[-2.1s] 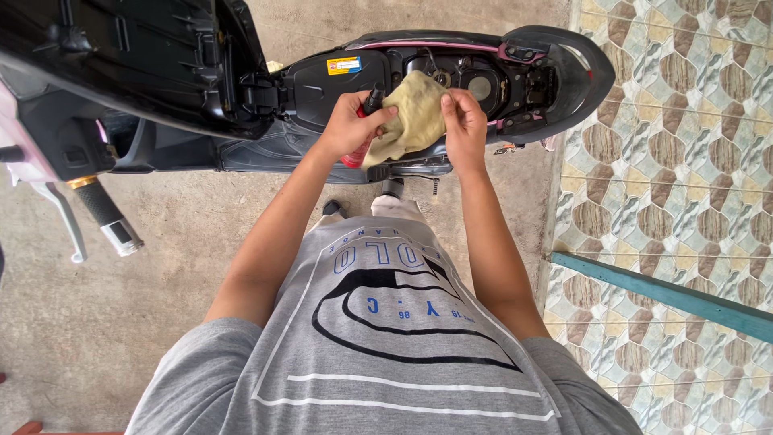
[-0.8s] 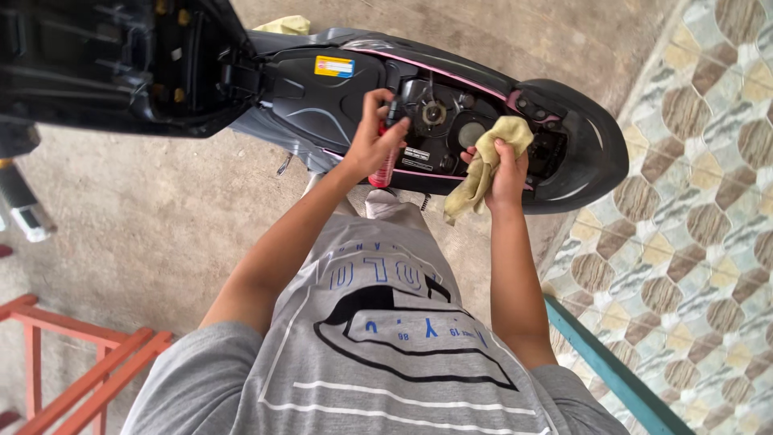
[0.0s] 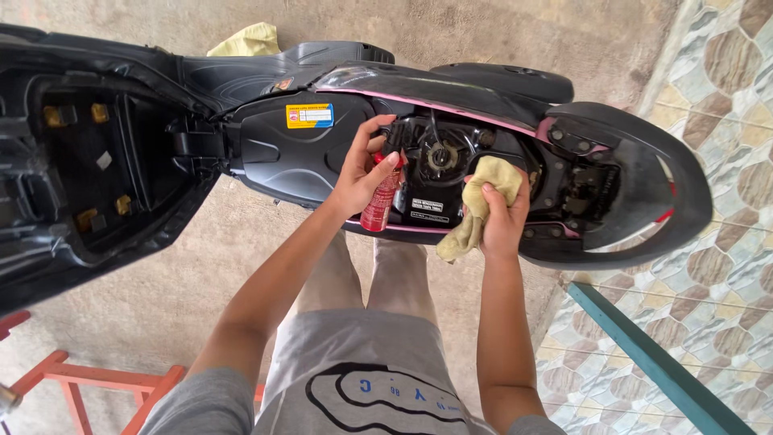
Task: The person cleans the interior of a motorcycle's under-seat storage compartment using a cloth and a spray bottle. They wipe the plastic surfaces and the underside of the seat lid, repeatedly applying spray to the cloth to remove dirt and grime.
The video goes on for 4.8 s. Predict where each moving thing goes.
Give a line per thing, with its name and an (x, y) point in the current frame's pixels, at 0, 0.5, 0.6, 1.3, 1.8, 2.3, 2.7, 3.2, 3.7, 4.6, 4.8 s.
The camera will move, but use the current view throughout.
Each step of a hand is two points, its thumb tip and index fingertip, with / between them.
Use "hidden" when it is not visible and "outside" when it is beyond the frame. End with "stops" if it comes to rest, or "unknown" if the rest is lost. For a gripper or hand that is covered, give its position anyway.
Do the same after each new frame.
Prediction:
red spray bottle with black nozzle: (383, 184) (388, 161) (393, 159) (343, 165) (347, 163) (361, 165) (347, 146) (342, 150) (377, 176) (365, 182) (367, 186)
pale yellow cloth: (483, 199) (459, 196) (460, 197) (435, 189) (448, 163) (426, 161) (421, 182) (413, 188) (415, 221) (428, 224) (446, 211)
left hand: (396, 157)/(390, 116) (401, 154)/(406, 122) (405, 153)/(411, 120) (359, 152)/(355, 119) (364, 161)/(361, 130) (379, 163)/(377, 132) (367, 137)/(362, 101) (360, 141)/(354, 108) (393, 170)/(398, 143) (381, 181)/(390, 155) (383, 183)/(393, 160)
right hand: (486, 184)/(496, 164) (470, 179)/(486, 164) (463, 181)/(481, 167) (398, 157)/(402, 135) (395, 137)/(397, 130) (407, 164)/(404, 135) (401, 165)/(406, 141) (385, 175)/(382, 150) (397, 225)/(402, 205) (393, 199)/(399, 184) (433, 207)/(440, 200)

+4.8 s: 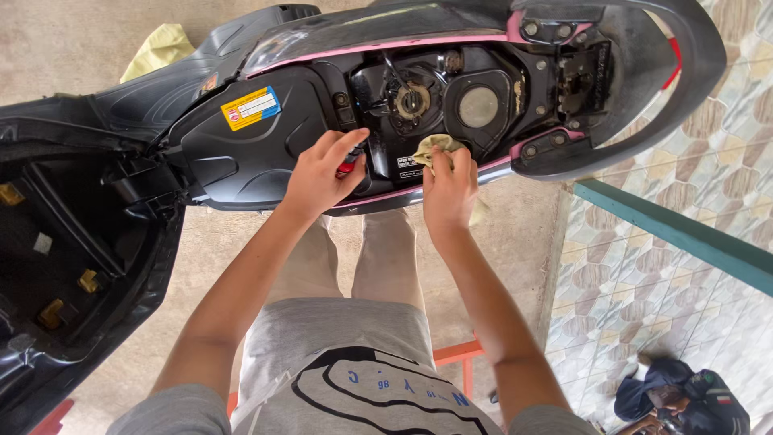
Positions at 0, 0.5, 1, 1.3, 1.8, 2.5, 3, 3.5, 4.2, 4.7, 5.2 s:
red spray bottle with black nozzle: (347, 166) (384, 187) (434, 179) (430, 178) (377, 201) (477, 227) (487, 163) (487, 111) (576, 169) (686, 190) (696, 128)
pale yellow cloth: (438, 162) (449, 169) (470, 193) (465, 200) (416, 157) (605, 177) (597, 136) (677, 20) (692, 61) outside (461, 98)
left hand: (363, 156)/(365, 127) (398, 183)/(413, 160) (441, 181)/(469, 161) (438, 178)/(466, 162) (391, 202)/(408, 156) (494, 212)/(473, 193) (500, 149)/(477, 124) (488, 98)/(462, 87) (574, 148)/(536, 167) (647, 175)/(668, 243) (660, 119)/(682, 172)
right hand: (423, 163)/(428, 152) (442, 189)/(440, 171) (453, 205)/(479, 186) (456, 197)/(481, 192) (410, 183)/(433, 158) (619, 169)/(612, 125) (593, 120)/(584, 97) outside (688, 51)/(666, 32) outside (470, 83)/(450, 121)

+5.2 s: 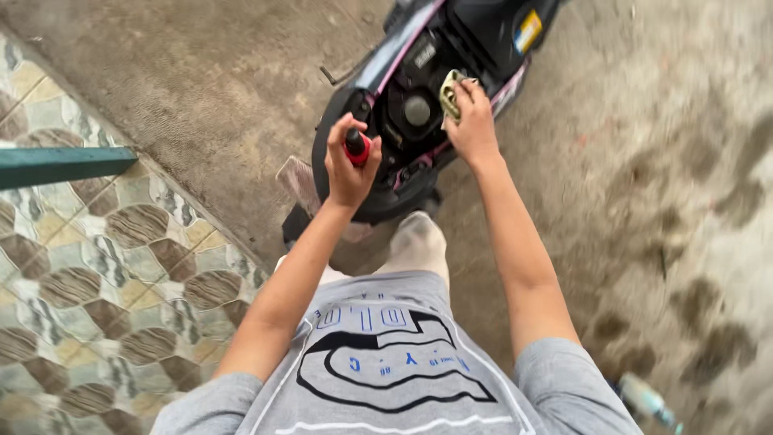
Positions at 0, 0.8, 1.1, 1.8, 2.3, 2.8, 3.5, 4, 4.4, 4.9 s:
red spray bottle with black nozzle: (356, 147) (391, 125) (395, 123) (396, 134) (399, 128) (399, 126) (398, 130) (392, 135) stops
pale yellow cloth: (452, 95) (455, 59) (435, 72) (434, 60) (423, 68) (435, 97) (441, 122) (462, 95) (463, 86) (457, 97)
left hand: (378, 139)/(348, 117) (400, 110)/(379, 109) (406, 105)/(382, 105) (397, 113)/(377, 123) (398, 109)/(381, 115) (402, 106)/(382, 118) (399, 110)/(378, 119) (393, 116)/(374, 129) stops
right hand: (449, 108)/(454, 77) (423, 69)/(402, 62) (428, 74)/(401, 75) (443, 61)/(413, 65) (433, 72)/(407, 71) (448, 101)/(428, 90) (450, 130)/(430, 120) (426, 130)/(398, 117) (447, 102)/(427, 98) (425, 124)/(407, 111)

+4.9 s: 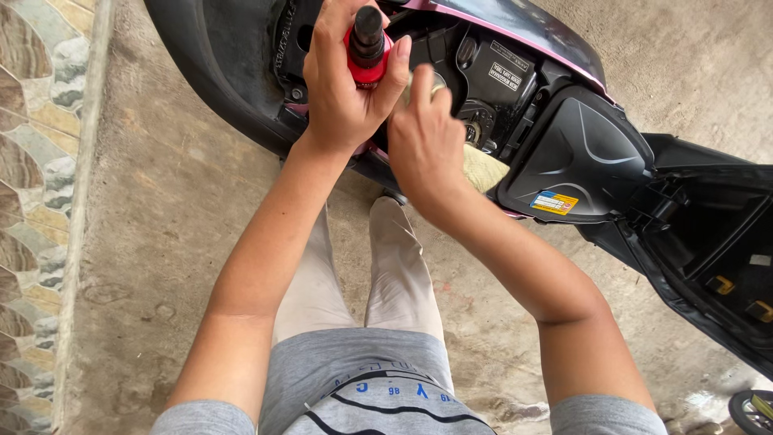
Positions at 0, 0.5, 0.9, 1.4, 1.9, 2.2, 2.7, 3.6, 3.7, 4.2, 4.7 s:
red spray bottle with black nozzle: (367, 52) (363, 55) (370, 54) (371, 67) (344, 85) (363, 77) (362, 78) (347, 79) (337, 81) (335, 78) (261, 71)
pale yellow cloth: (465, 155) (432, 143) (489, 162) (460, 185) (437, 157) (508, 184) (476, 174) (407, 143) (450, 150) (477, 180) (426, 124)
left hand: (408, 42)/(369, 8) (401, 39)/outside (410, 40)/outside (408, 57)/(370, 21) (382, 69)/(334, 40) (401, 55)/(369, 41) (398, 57)/(361, 34) (384, 56)/(341, 36) (371, 56)/(331, 39) (373, 53)/(323, 29) (309, 55)/(243, 17)
right hand: (410, 123)/(419, 85) (438, 152)/(434, 129) (457, 140)/(453, 106) (467, 161)/(457, 144) (411, 158)/(401, 143) (470, 189)/(460, 176) (467, 176)/(453, 156) (401, 158)/(388, 135) (381, 143)/(367, 127) (463, 183)/(456, 173) (348, 88)/(348, 54)

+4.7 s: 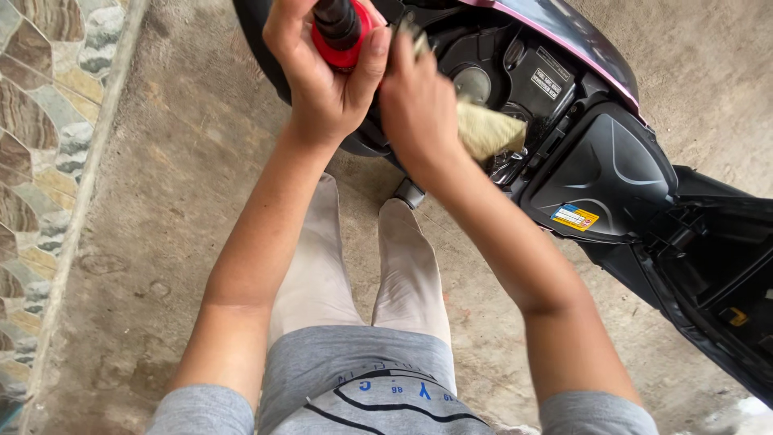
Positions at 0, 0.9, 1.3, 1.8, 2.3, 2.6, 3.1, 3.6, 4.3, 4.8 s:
red spray bottle with black nozzle: (342, 33) (327, 24) (331, 25) (373, 49) (417, 254) (433, 259) (561, 332) outside (654, 326) (609, 330)
pale yellow cloth: (469, 121) (424, 81) (459, 139) (531, 238) (661, 327) (691, 339) (714, 419) outside (756, 329) (698, 332)
left hand: (389, 25)/outside (371, 16)/outside (371, 16)/outside (414, 38)/outside (446, 233)/(424, 220) (462, 238)/(435, 214) (599, 329)/(629, 284) outside (699, 334)/(709, 299) (658, 338)/(639, 309)
right hand: (396, 76)/(402, 41) (435, 104)/(415, 88) (402, 127)/(409, 121) (534, 227)/(538, 207) (654, 312)/(689, 307) (712, 337)/(742, 311) outside/(750, 405) outside (772, 296)/outside (772, 320)/outside

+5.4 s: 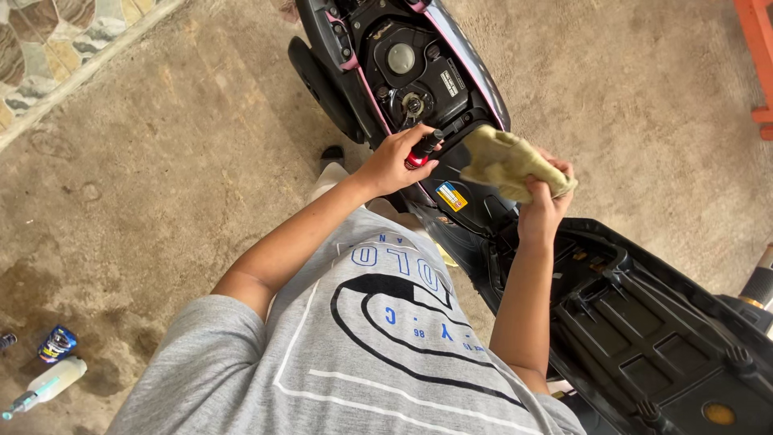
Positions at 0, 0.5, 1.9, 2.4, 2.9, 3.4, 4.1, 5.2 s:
red spray bottle with black nozzle: (420, 153) (389, 122) (324, 44) (326, 49) (326, 68) (327, 90) (395, 90) (403, 166)
pale yellow cloth: (513, 166) (482, 141) (395, 30) (399, 48) (397, 80) (538, 141) (526, 155) (466, 167)
left hand: (438, 164)/(436, 136) (410, 122)/(402, 103) (338, 32)/(325, 18) (343, 36)/(329, 24) (342, 58)/(330, 44) (349, 81)/(337, 66) (417, 84)/(409, 67) (416, 162)/(408, 145)
right hand: (530, 175)/(544, 165) (524, 130)/(517, 112) (357, 40)/(349, 12) (356, 47)/(350, 30) (379, 57)/(368, 37) (563, 139)/(574, 121) (545, 147)/(549, 135) (474, 155)/(483, 149)

